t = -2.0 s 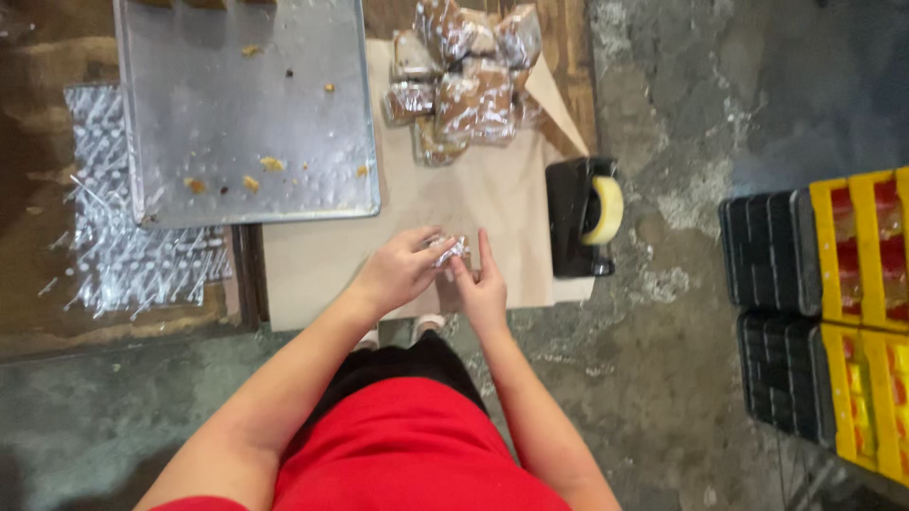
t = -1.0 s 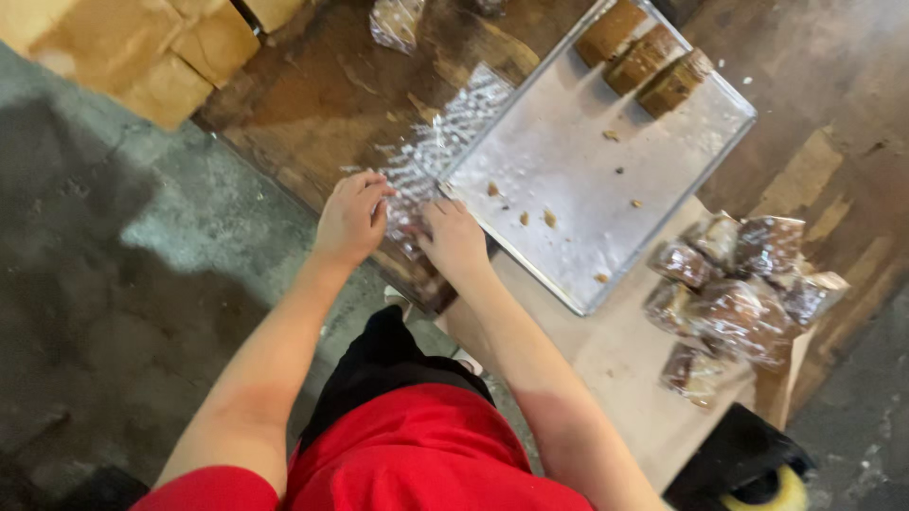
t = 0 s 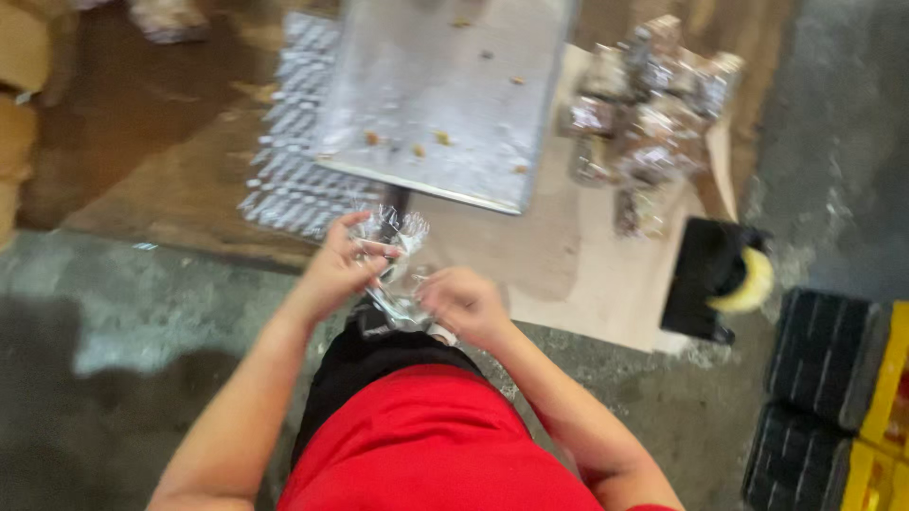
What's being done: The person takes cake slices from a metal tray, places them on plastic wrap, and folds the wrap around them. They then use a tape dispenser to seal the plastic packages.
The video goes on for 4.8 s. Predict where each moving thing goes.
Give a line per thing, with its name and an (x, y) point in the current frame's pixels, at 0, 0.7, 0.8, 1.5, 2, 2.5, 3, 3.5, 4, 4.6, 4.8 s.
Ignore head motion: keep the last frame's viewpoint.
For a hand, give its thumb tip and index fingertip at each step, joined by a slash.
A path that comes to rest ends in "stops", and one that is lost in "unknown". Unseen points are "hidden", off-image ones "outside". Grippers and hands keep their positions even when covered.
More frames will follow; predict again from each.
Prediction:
cake slice: outside outside outside outside outside (596, 119) (552, 238) (537, 255) (543, 259) (534, 242) (527, 247)
clear plastic wrap sheet: (393, 267) (537, 284) (541, 276) (542, 261) (546, 235) (548, 241) (548, 228) (534, 242) (538, 244) (538, 215) (537, 220)
left hand: (382, 262)/(370, 219) (535, 282)/(555, 210) (529, 278)/(543, 206) (465, 326)/(507, 291) (488, 293)/(502, 286) (490, 292)/(517, 279) (491, 298)/(507, 288) (507, 269)/(518, 216) (511, 289)/(538, 229) (515, 221)/(503, 225) (505, 210)/(494, 216)
right hand: (424, 321)/(421, 311) (563, 241)/(539, 231) (564, 247)/(578, 217) (555, 223)/(566, 199) outside (583, 167)/(624, 127) (527, 257)/(585, 231) (528, 326)/(527, 306) (535, 329)/(532, 308) (543, 260)/(545, 244) (519, 273)/(528, 227)

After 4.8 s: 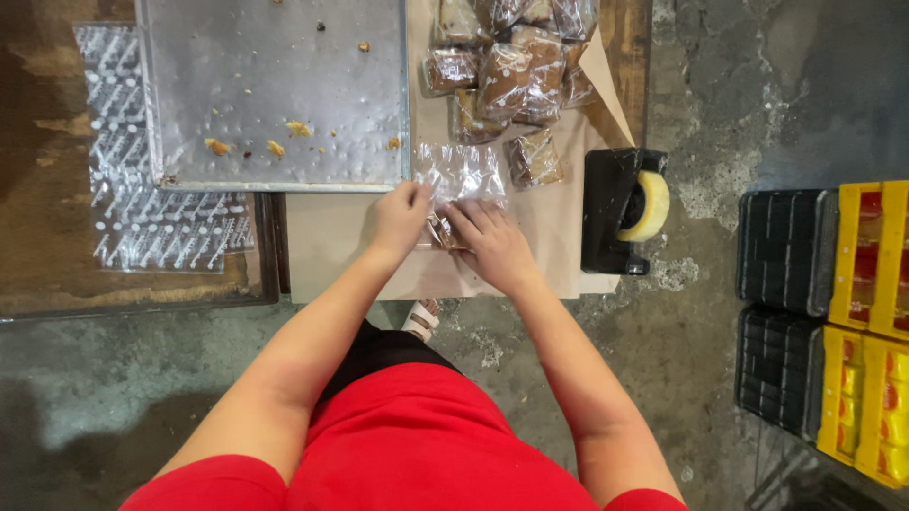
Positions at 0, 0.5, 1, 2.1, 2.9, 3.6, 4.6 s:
cake slice: (450, 226) (452, 239) (448, 240) (467, 244) (489, 239) (470, 240) (466, 252)
clear plastic wrap sheet: (459, 190) (452, 223) (446, 229) (473, 237) (486, 233) (471, 232) (464, 247)
left hand: (427, 189)/(419, 198) (435, 229)/(439, 219) (434, 236)/(451, 214) (448, 263)/(453, 250) (451, 267)/(454, 262) (444, 271)/(451, 262) (444, 257)/(438, 240)
right hand: (456, 252)/(446, 204) (456, 229)/(457, 210) (463, 224)/(449, 235) (477, 255)/(468, 240) (625, 268)/(620, 273) (468, 253)/(485, 218) (468, 264)/(473, 245)

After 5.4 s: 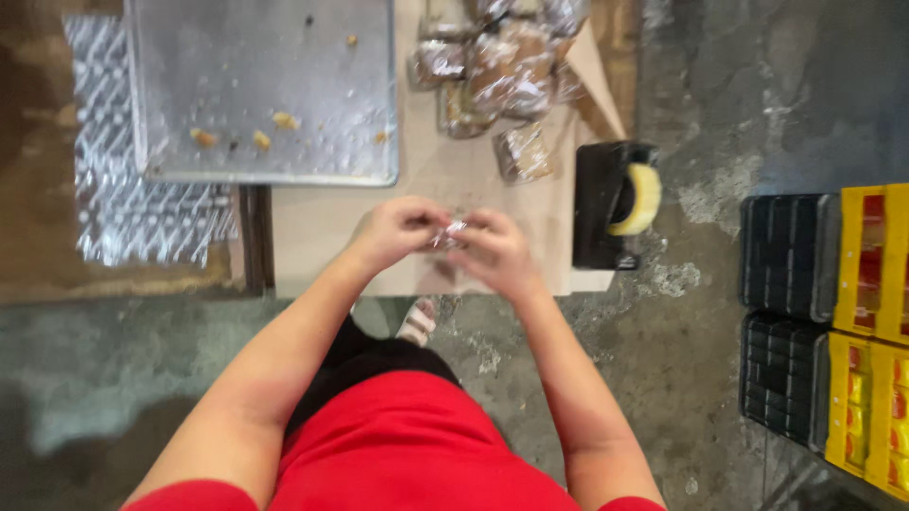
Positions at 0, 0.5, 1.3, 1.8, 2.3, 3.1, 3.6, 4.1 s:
cake slice: (449, 233) (467, 225) (469, 224) (457, 229) (462, 228) (448, 225) stops
clear plastic wrap sheet: (449, 233) (468, 224) (471, 224) (457, 227) (462, 227) (448, 225) stops
left hand: (436, 233)/(443, 223) (451, 248)/(465, 231) (447, 236)/(463, 223) (449, 245)/(464, 228) (450, 250)/(463, 210) (440, 243)/(431, 204) (427, 245)/(436, 200) (437, 241)/(444, 227)
right hand: (457, 254)/(459, 235) (643, 248)/(650, 242) (611, 282)/(609, 285) (470, 238)/(470, 220) (462, 232)/(483, 210) (472, 248)/(472, 233) (493, 243)/(490, 230) (456, 243)/(456, 230)

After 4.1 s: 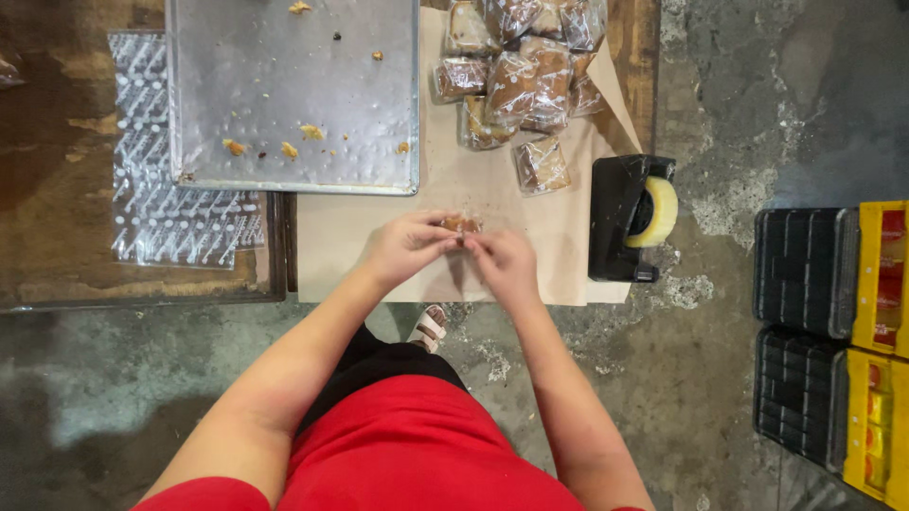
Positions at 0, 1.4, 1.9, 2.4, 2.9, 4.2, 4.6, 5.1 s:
cake slice: (457, 227) (467, 225) (466, 226) (471, 227) (473, 230) (579, 23) stops
clear plastic wrap sheet: (460, 227) (468, 225) (466, 224) (472, 227) (473, 229) (591, 11) stops
clear plastic wrap sheet: hidden hidden hidden hidden hidden (153, 199) (170, 218) (166, 252)
left hand: (450, 245)/(457, 232) (459, 241)/(470, 227) (461, 242)/(470, 229) (460, 245)/(475, 233) (460, 245)/(478, 217) (175, 272)/(160, 256) (169, 264)/(130, 258) (106, 230)/(180, 223)
right hand: (469, 248)/(469, 234) (663, 244)/(656, 252) (633, 281)/(618, 295) (498, 240)/(489, 224) (477, 240)/(500, 207) (255, 235)/(255, 223) (234, 247)/(233, 243) (169, 273)/(177, 274)

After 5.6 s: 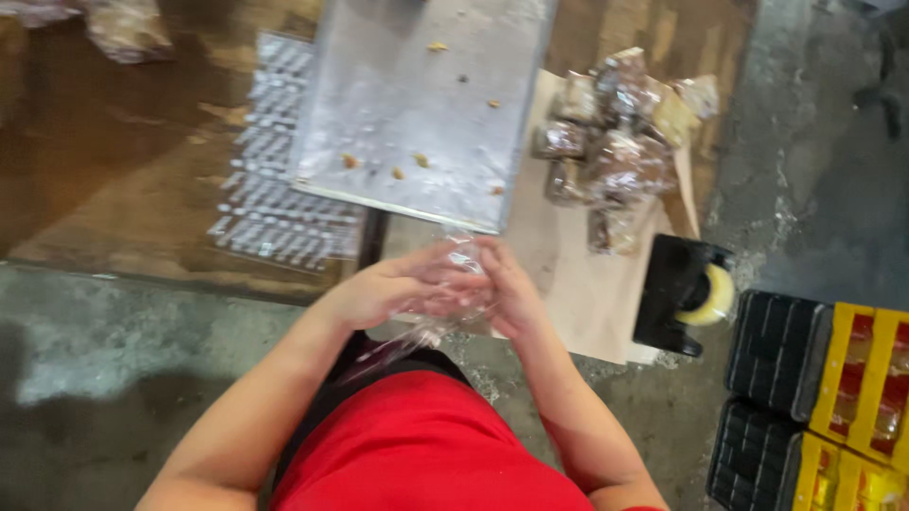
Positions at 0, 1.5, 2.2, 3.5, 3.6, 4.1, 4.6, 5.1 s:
cake slice: hidden outside (507, 258) (499, 279) (495, 274) (488, 276) (478, 278) (487, 283)
clear plastic wrap sheet: (447, 288) (505, 277) (505, 246) (508, 248) (512, 243) (488, 257) (480, 274) (481, 279)
left hand: (431, 286)/(455, 236) (465, 325)/(488, 310) (455, 324)/(472, 311) (484, 253)/(476, 247) (481, 245)/(475, 240) (457, 279)/(456, 272) (465, 278)/(481, 273) (486, 302)/(483, 254)
right hand: (487, 257)/(476, 244) (431, 13)/outside (487, 305)/(526, 269) (534, 275)/(551, 248) (509, 290)/(517, 260) (488, 282)/(496, 251) (492, 281)/(487, 269) (498, 304)/(507, 274)

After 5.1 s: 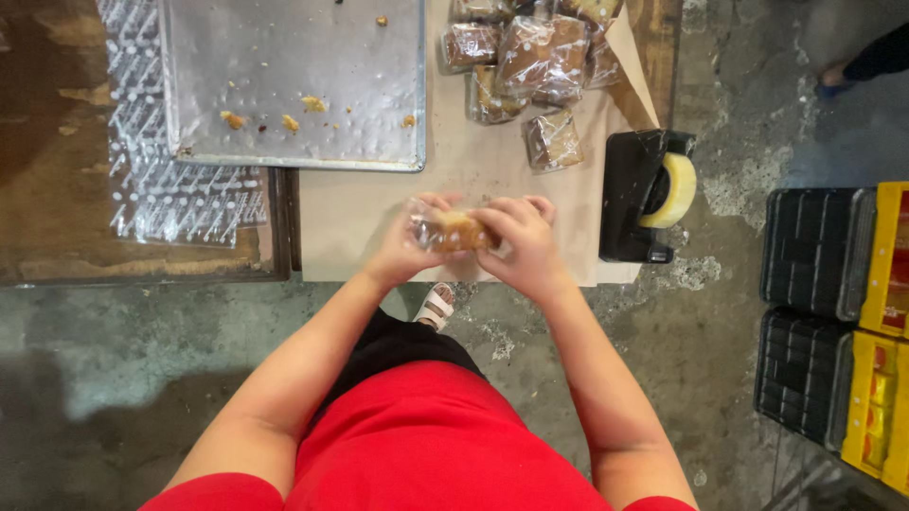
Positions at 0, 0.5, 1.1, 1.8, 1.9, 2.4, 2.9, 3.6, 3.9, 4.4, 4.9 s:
cake slice: (454, 230) (475, 213) (484, 210) (475, 220) (475, 216) (465, 226) (463, 222) (464, 218) (481, 215) (474, 214) (474, 222)
clear plastic wrap sheet: (446, 227) (480, 209) (486, 207) (482, 215) (479, 212) (463, 230) (463, 223) (462, 221) (477, 217) stops
left hand: (457, 250)/(446, 200) (457, 240)/(461, 230) (452, 243)/(462, 227) (467, 238)/(462, 221) (464, 223)/(455, 195) (449, 241)/(435, 216) (453, 237)/(456, 222) (450, 241)/(469, 224) (460, 231)/(473, 218) (455, 232)/(468, 218) (460, 236)/(466, 215)
right hand: (475, 250)/(476, 217) (650, 245)/(662, 243) (645, 270)/(634, 273) (477, 247)/(493, 208) (478, 242)/(498, 202) (468, 248)/(487, 224) (471, 246)/(465, 226) (640, 229)/(640, 235) (662, 223)/(653, 233) (615, 259)/(606, 264) (474, 233)/(507, 202)

